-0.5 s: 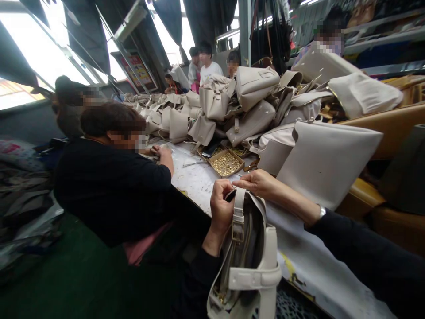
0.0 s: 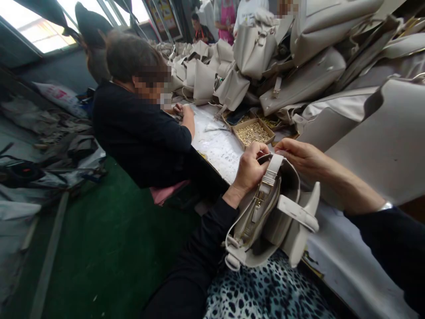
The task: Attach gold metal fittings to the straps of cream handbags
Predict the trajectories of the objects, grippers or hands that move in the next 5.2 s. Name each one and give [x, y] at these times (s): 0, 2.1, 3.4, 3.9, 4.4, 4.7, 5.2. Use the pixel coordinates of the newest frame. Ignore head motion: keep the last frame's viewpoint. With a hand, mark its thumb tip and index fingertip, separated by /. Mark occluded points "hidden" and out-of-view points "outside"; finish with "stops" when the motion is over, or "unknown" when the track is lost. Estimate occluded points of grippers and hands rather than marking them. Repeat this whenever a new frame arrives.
cream handbag with buckle strap: [269, 214] outside hidden hidden hidden hidden hidden
cream handbag with buckle strap: [382, 146] [382, 146] [351, 163] outside [293, 191] [279, 197] [265, 184]
left hand: [279, 158]/[267, 157] outside [366, 99]/[347, 109] unknown
right hand: [275, 154]/[276, 158] [271, 152]/[267, 162] unknown

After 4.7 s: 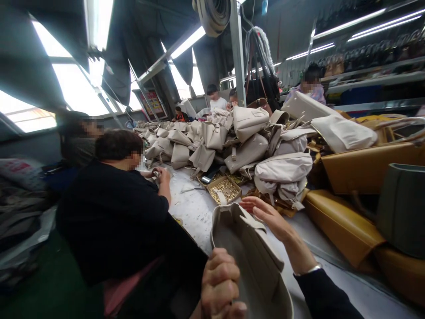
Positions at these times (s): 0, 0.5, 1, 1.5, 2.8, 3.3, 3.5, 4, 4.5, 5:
cream handbag with buckle strap: [252, 261] [241, 246] [237, 231] [257, 230] [272, 247] stops
cream fabric lining pouch: [282, 170] [282, 170] [277, 167] [270, 169] [308, 213] [291, 265] [221, 259] [198, 279] [204, 254] [197, 239]
left hand: [240, 308]/[236, 305] [222, 209]/[220, 202] [219, 208]/[218, 203] [216, 215]/[217, 206] [243, 197]/[246, 196] [232, 206]/[236, 201] [208, 204]/[213, 201] [210, 230]/[213, 232] [207, 223]/[217, 228] [203, 218]/[210, 227]
right hand: [253, 208]/[243, 203] [246, 205]/[241, 209] [274, 183]/[269, 175] [279, 165]/[274, 162] unknown

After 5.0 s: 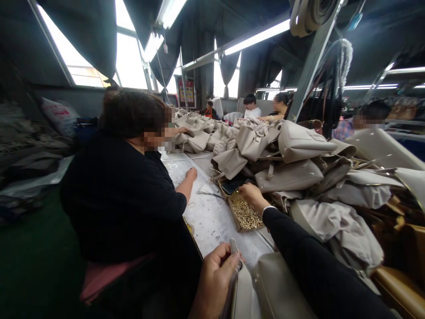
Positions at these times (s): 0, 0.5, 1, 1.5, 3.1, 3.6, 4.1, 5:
cream fabric lining pouch: [242, 292] [233, 278] [238, 306] outside outside hidden hidden outside
small gold metal stud: hidden hidden [233, 183] [300, 284] outside hidden hidden hidden
left hand: [243, 252]/[243, 263] [232, 251]/[234, 263] [238, 252]/[241, 257] [283, 285]/[283, 286] outside outside outside outside
right hand: [239, 195]/[240, 192] [235, 192]/[239, 190] [229, 181]/[232, 184] [308, 292]/[300, 279] outside unknown

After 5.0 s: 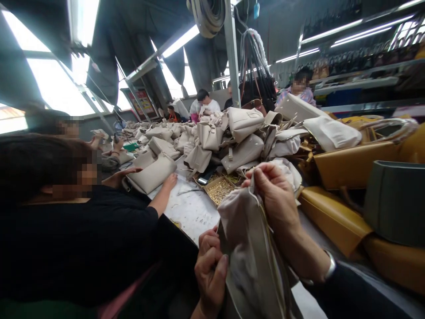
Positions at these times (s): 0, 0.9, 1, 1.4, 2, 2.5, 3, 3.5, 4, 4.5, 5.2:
cream handbag with buckle strap: [256, 297] [260, 290] [260, 290] [260, 283] [252, 285] [253, 280] [255, 271] [263, 272] [252, 275] stops
cream fabric lining pouch: [252, 253] [257, 253] [259, 253] [250, 255] [244, 265] [245, 265] [251, 263] [255, 263] [250, 271] stops
left hand: [222, 254]/[222, 269] [224, 242]/[242, 220] [227, 249]/[244, 230] [222, 226]/[225, 227] [215, 224]/[219, 215] [231, 215]/[235, 214] [235, 215]/[239, 216] [240, 209]/[238, 215] [236, 213]/[233, 217] stops
right hand: [256, 166]/[260, 170] [239, 204]/[245, 208] [241, 209]/[245, 212] [246, 229]/[242, 230] [239, 218]/[243, 225] [250, 212]/[249, 222] [259, 210]/[255, 220] [253, 213]/[252, 217] [239, 221]/[236, 225] stops

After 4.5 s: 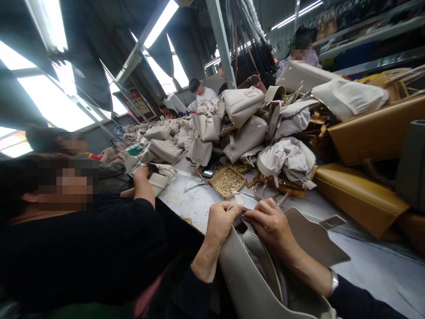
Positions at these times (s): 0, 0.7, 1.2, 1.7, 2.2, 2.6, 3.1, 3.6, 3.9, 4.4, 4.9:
cream handbag with buckle strap: [266, 270] [267, 270] [269, 270] [268, 272] [268, 271] [253, 278] [249, 275] [240, 262] [233, 262] stops
cream fabric lining pouch: [266, 264] [265, 264] [263, 264] [263, 266] [261, 266] [249, 278] hidden hidden hidden hidden hidden
left hand: [243, 206]/[242, 210] [244, 207]/[243, 211] [243, 208]/[242, 211] [240, 208]/[240, 211] [240, 222]/[243, 209] [234, 224]/[239, 217] [237, 230]/[242, 229] [222, 233]/[223, 230] [224, 235]/[227, 233] [226, 234]/[228, 232] [221, 234]/[224, 232]
right hand: [248, 215]/[243, 217] [248, 215]/[244, 218] [246, 214]/[251, 216] [242, 215]/[246, 213] [245, 215]/[241, 211] [245, 223]/[242, 223] [253, 242]/[238, 235] unknown

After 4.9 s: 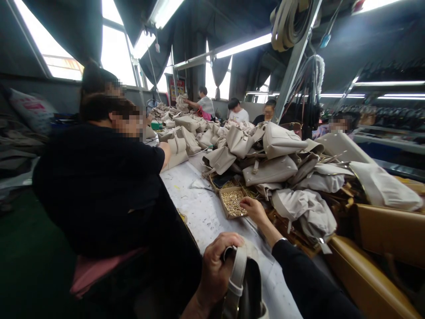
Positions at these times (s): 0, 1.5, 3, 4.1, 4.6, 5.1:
cream handbag with buckle strap: [243, 284] [262, 314] [261, 310] [252, 290] [263, 268] [284, 304]
cream fabric lining pouch: hidden hidden hidden [252, 293] [260, 263] [283, 297]
small gold metal fitting: [240, 204] [256, 252] [261, 251] hidden hidden hidden
left hand: [235, 249]/[242, 248] [245, 260]/[248, 254] [250, 257]/[247, 250] [221, 207]/[216, 199] [227, 256]/[217, 245] outside
right hand: [236, 203]/[239, 207] [258, 253]/[260, 262] [269, 251]/[262, 257] [369, 308]/[340, 293] [283, 291]/[279, 289] outside

